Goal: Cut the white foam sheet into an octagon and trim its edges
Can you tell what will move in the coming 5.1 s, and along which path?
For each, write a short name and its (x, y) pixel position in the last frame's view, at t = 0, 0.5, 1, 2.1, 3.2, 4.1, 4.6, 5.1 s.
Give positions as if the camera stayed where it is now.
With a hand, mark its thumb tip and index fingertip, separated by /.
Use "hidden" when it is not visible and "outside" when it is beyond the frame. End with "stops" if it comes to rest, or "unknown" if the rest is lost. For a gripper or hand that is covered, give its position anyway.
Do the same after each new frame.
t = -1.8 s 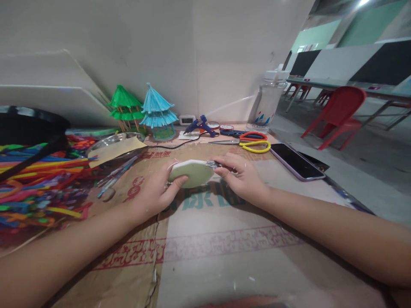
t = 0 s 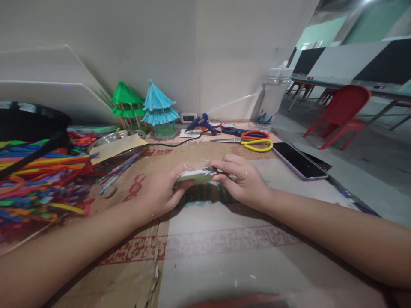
pale green and white foam octagon: (195, 176) (195, 176) (194, 176) (194, 175) (193, 173) (192, 169) (193, 172) (190, 167)
small metal craft knife: (216, 170) (218, 170) (216, 171) (220, 171) (214, 171) (217, 167) (215, 169) (219, 162)
left hand: (187, 182)/(192, 175) (187, 181)/(192, 174) (188, 181)/(193, 175) (190, 177)/(190, 173) (187, 174)/(192, 173) (186, 172)/(190, 170) (187, 173)/(191, 171) (185, 170)/(187, 169)
right hand: (213, 176)/(205, 168) (213, 175)/(205, 170) (212, 176)/(206, 167) (215, 174)/(213, 171) (213, 175)/(208, 169) (216, 171)/(210, 167) (215, 172)/(208, 169) (218, 165)/(213, 162)

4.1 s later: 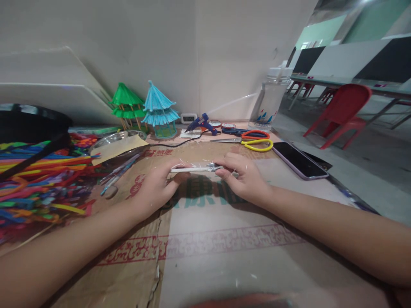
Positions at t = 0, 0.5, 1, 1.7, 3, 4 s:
pale green and white foam octagon: (193, 169) (193, 172) (190, 167) (193, 172) (192, 176) (193, 178)
small metal craft knife: (217, 167) (215, 169) (219, 162) (216, 170) (212, 175) (210, 176)
right hand: (216, 171)/(211, 167) (216, 172)/(209, 169) (218, 165)/(213, 162) (215, 171)/(210, 169) (212, 179)/(205, 174) (209, 182)/(202, 175)

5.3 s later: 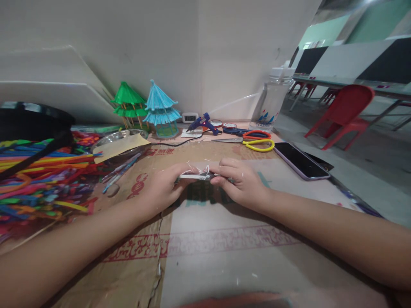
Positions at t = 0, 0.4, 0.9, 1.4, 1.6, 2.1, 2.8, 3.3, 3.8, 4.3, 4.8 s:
pale green and white foam octagon: (195, 176) (195, 175) (196, 174) (195, 171) (196, 171) (196, 163) (195, 165) stops
small metal craft knife: (213, 175) (213, 174) (216, 170) (218, 158) (222, 161) (225, 164) (220, 163) stops
left hand: (189, 178)/(196, 173) (189, 177)/(197, 174) (191, 176)/(196, 173) (192, 172)/(190, 163) (191, 177)/(193, 171) (189, 169)/(189, 161) (186, 169)/(184, 168) (187, 170)/(185, 169) (185, 170)/(183, 173) stops
right hand: (212, 179)/(204, 172) (213, 177)/(205, 172) (214, 173)/(207, 168) (219, 162)/(212, 156) (214, 170)/(212, 160) (216, 169)/(215, 165) stops

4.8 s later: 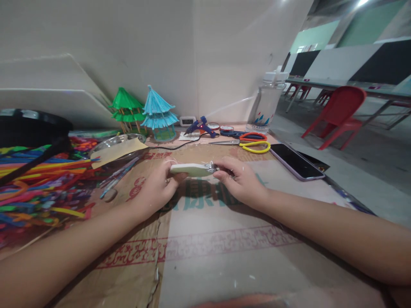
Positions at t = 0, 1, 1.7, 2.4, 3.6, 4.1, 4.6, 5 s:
small metal craft knife: (216, 167) (217, 165) (216, 165) (219, 157) (214, 169) stops
left hand: (181, 173)/(178, 176) (182, 173)/(179, 175) (184, 174)/(182, 174) (186, 173)/(184, 171) (180, 177)/(181, 176) (179, 176)/(181, 176) (185, 177)/(187, 177) (184, 175)/(186, 175)
right hand: (213, 171)/(210, 168) (215, 168)/(211, 166) (215, 168)/(211, 166) (218, 163)/(211, 160) (213, 171)/(206, 170) stops

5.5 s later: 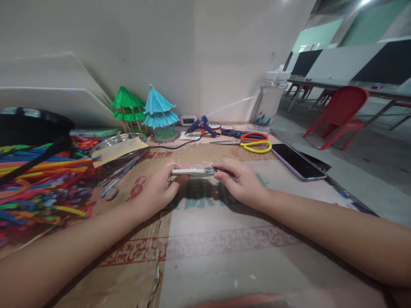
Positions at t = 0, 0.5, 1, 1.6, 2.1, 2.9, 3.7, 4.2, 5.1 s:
small metal craft knife: (215, 169) (213, 173) (214, 170) (211, 176) (213, 168) (218, 163) (211, 174) (211, 175) (209, 176)
left hand: (185, 175)/(187, 175) (186, 178)/(190, 177) (186, 177)/(189, 176) (189, 179)/(193, 180) (189, 179)/(190, 177) (188, 177)/(190, 176) (184, 177)/(193, 175) (184, 180)/(194, 176) (186, 180)/(196, 177)
right hand: (214, 173)/(208, 170) (212, 177)/(205, 174) (214, 174)/(207, 170) (209, 180)/(202, 176) (213, 171)/(207, 167) (215, 170)/(211, 164) (210, 178)/(205, 174) (210, 180)/(203, 177) (208, 180)/(201, 177)

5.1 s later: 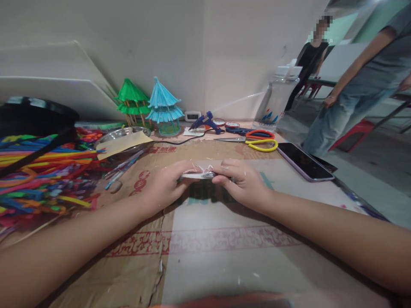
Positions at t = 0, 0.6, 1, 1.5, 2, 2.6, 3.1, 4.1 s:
pale green and white foam octagon: (197, 175) (198, 170) (197, 165) (197, 166) stops
small metal craft knife: (214, 173) (224, 168) (222, 160) (219, 165) (219, 165) (218, 167) (219, 165) (220, 163)
left hand: (191, 176)/(200, 173) (196, 172)/(192, 169) (191, 168)/(190, 167) (190, 166)/(193, 166) (189, 166)/(193, 167) (189, 168)/(193, 168) (191, 167)/(192, 167) (190, 171)/(189, 167)
right hand: (214, 176)/(206, 173) (220, 172)/(215, 171) (221, 166)/(215, 160) (219, 168)/(212, 163) (219, 168)/(212, 164) (219, 169)/(211, 167) (220, 168)/(212, 164) (220, 167)/(214, 161)

